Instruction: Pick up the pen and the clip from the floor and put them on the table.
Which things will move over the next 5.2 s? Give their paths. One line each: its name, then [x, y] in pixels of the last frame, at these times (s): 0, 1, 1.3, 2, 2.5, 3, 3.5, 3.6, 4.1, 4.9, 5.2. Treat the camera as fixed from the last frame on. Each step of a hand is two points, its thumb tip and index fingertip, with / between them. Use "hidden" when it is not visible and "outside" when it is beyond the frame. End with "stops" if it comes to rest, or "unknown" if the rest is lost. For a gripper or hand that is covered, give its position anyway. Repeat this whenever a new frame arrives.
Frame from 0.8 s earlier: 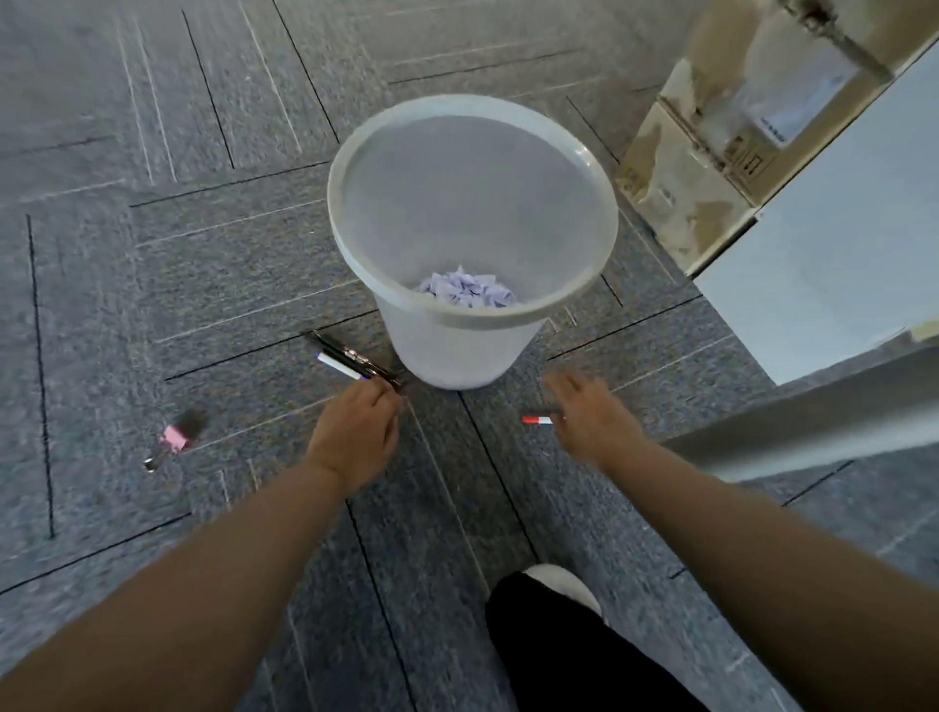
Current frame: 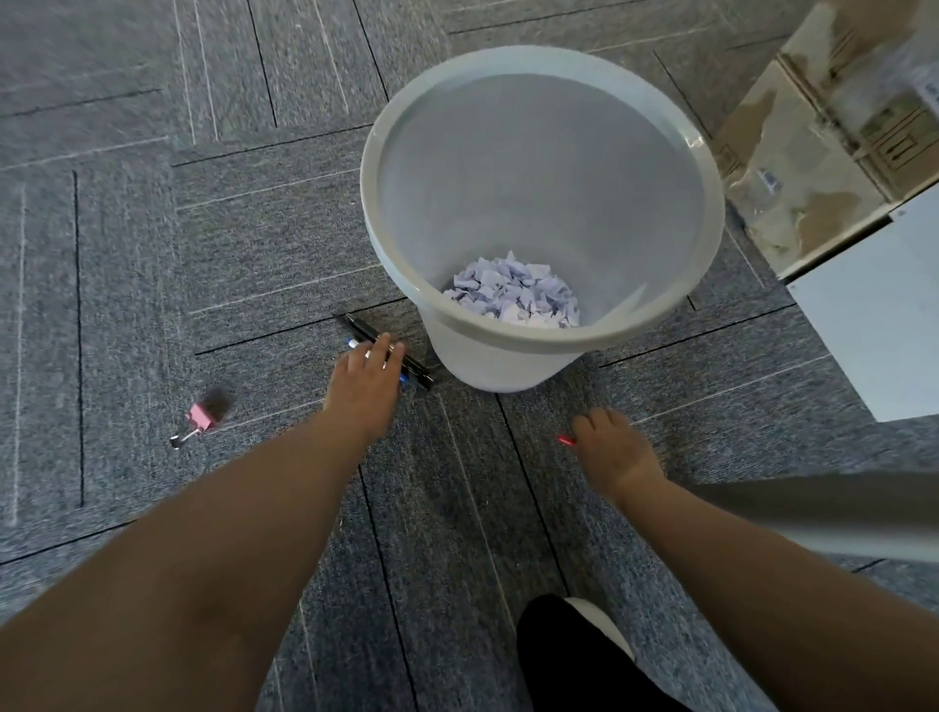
bunch of black and blue pens: [386, 352] [258, 399] [179, 400] outside hidden hidden hidden hidden hidden hidden hidden
white marker with red cap: [568, 440] [398, 419] [324, 422] [113, 361] hidden hidden hidden hidden hidden hidden hidden
left hand: [374, 394]/[399, 331] [258, 427]/[252, 404] [209, 425]/[171, 377] [73, 424]/[66, 428] unknown
right hand: [575, 443]/[576, 421] [407, 422]/[417, 418] [338, 425]/[344, 419] [202, 367]/[219, 372] unknown

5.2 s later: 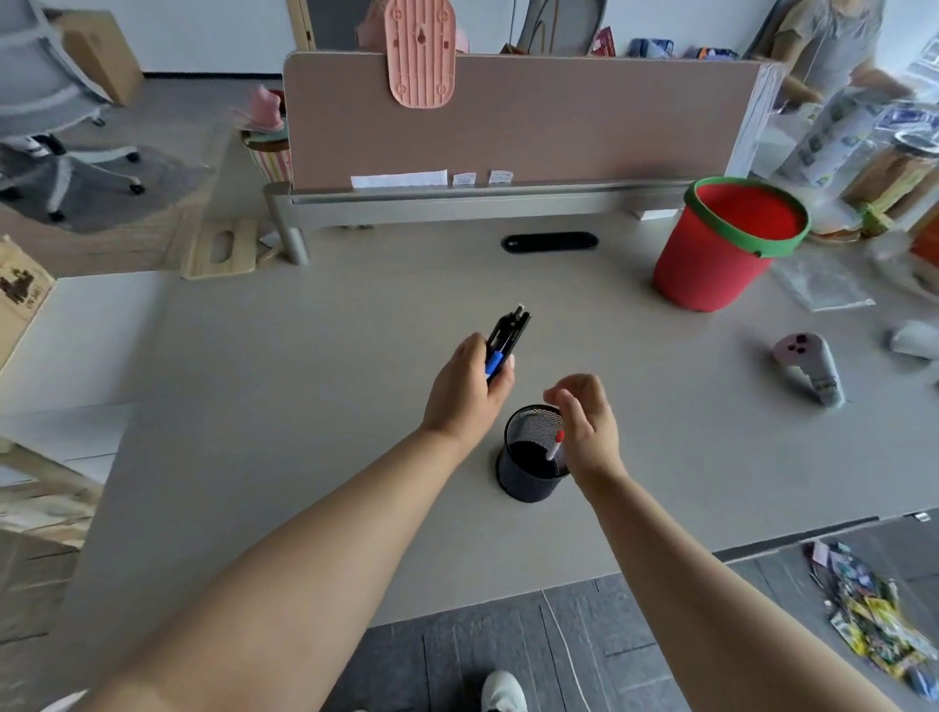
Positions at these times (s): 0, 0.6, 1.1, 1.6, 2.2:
bunch of black and blue pens: [503, 342] [566, 377] [540, 429] [519, 430] [545, 418]
white marker with red cap: [555, 445] [603, 442] [645, 440] stops
black mesh pen holder: [531, 454] [531, 454] [531, 454] [531, 454] [565, 447]
left hand: [505, 355]/[486, 366] [580, 385]/[555, 397] [547, 429]/[534, 427] [529, 405]/[520, 395] [546, 420]/[538, 412]
right hand: [554, 390]/[551, 393] [613, 379]/[608, 368] [621, 405]/[612, 396] [560, 366]/[554, 362] [589, 342]/[579, 351]

